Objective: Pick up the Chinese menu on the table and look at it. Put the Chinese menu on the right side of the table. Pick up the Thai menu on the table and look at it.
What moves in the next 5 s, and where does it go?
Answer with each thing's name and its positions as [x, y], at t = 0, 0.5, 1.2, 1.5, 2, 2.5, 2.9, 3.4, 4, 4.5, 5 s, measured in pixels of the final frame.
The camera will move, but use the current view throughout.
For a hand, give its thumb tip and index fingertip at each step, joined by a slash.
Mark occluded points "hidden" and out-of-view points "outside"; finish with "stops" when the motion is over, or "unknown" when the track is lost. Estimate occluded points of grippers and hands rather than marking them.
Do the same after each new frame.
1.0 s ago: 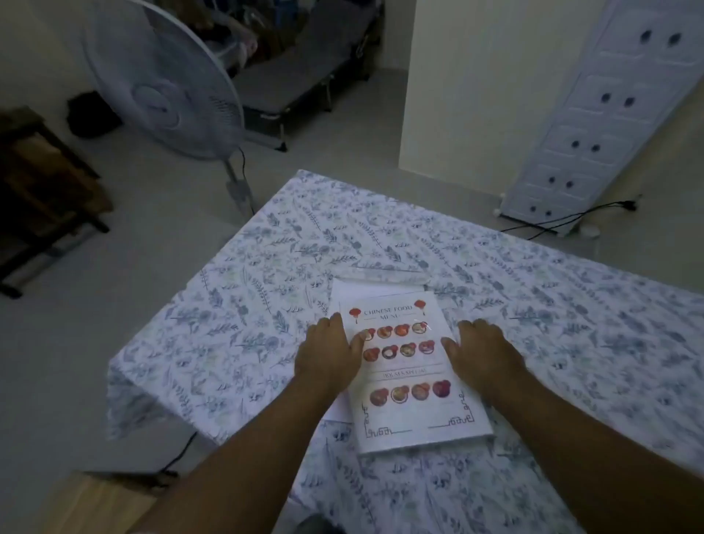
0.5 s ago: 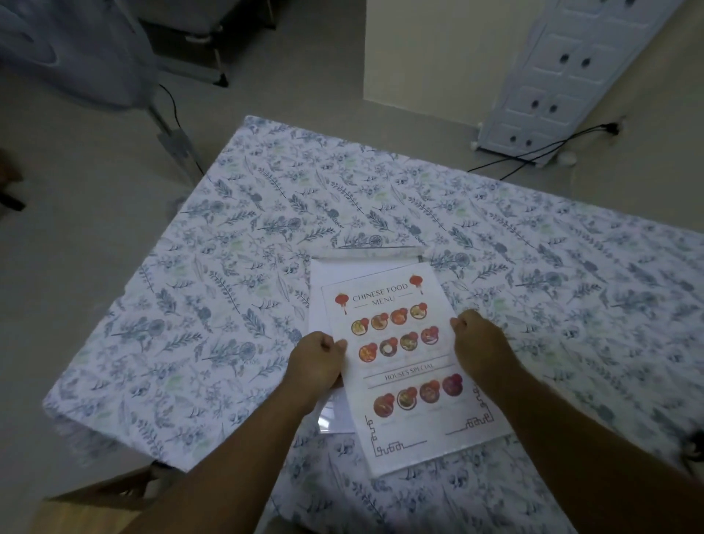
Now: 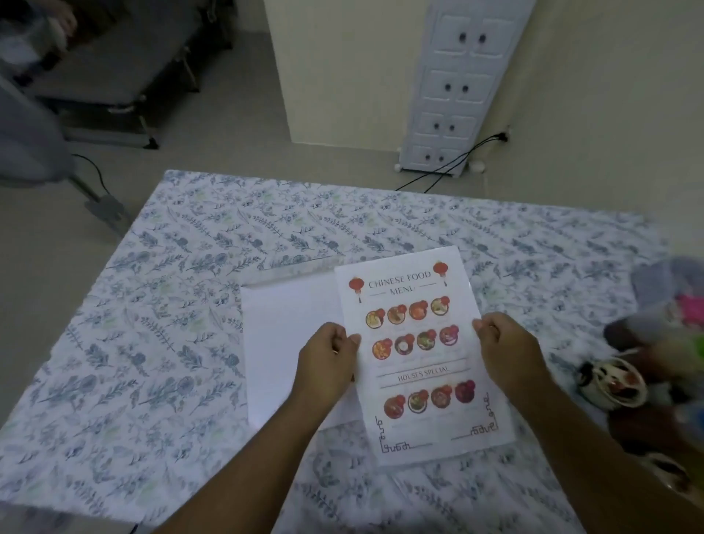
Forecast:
Chinese food menu in clear stand: [418, 355] [492, 301] [486, 293] [488, 295] [494, 294] stops
Thai food menu in clear stand: [288, 336] [288, 336] [288, 336] [288, 336] [288, 336] [288, 336] [291, 347] [288, 337] [280, 266] [277, 276] [277, 286]
left hand: [354, 334]/[345, 348] [430, 297]/[433, 307] [430, 291]/[441, 291] [429, 291]/[438, 295] [360, 350]/[341, 314] [263, 373]/[239, 360] [250, 357]/[244, 361] [209, 349]/[230, 336] [215, 257]/[226, 254] [214, 268]/[227, 273] [248, 318]/[228, 287]
right hand: [479, 318]/[478, 337] [566, 314]/[560, 318] [561, 310]/[551, 318] [564, 310]/[552, 317] [419, 379]/[427, 335] [342, 366]/[362, 348] [343, 359]/[343, 368] [359, 338]/[350, 331] [352, 252]/[344, 252] [347, 267]/[344, 271] [361, 319]/[371, 279]

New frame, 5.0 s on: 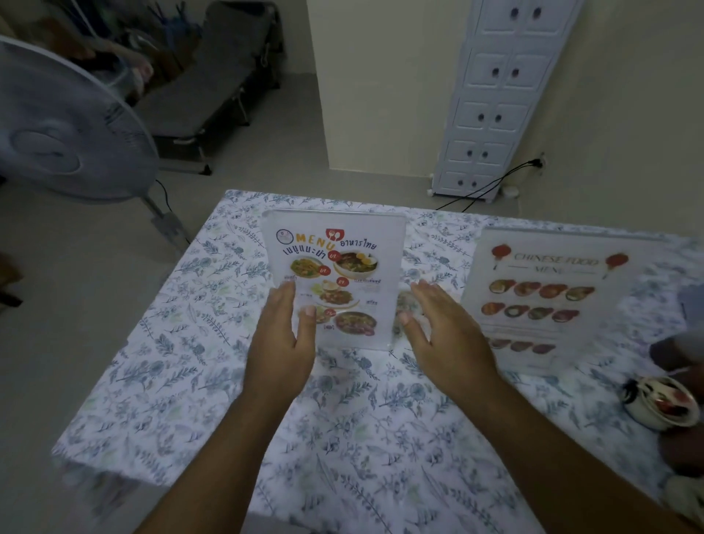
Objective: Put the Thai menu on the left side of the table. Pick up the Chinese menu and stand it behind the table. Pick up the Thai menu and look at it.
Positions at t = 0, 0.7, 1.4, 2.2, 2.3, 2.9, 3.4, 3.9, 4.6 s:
Chinese food menu in clear stand: [541, 303] [541, 303] [643, 187] [648, 212] [638, 216] [638, 216] [638, 216] hidden hidden
Thai food menu in clear stand: [333, 282] [333, 282] [333, 282] [333, 282] [333, 282] [333, 282] [333, 282] [266, 215] [234, 163]
left hand: [308, 307]/[289, 282] [481, 307]/[463, 270] [615, 170]/[622, 167] [635, 182]/[612, 168] [628, 188]/[597, 173] [460, 311]/[426, 263] [284, 292]/[266, 276] [217, 206]/[230, 211] [198, 161]/[210, 166]
right hand: [406, 315]/[415, 282] [602, 329]/[622, 327] outside outside outside [501, 298]/[522, 262] [395, 300]/[408, 279] [315, 218]/[316, 230] [279, 171]/[281, 181]

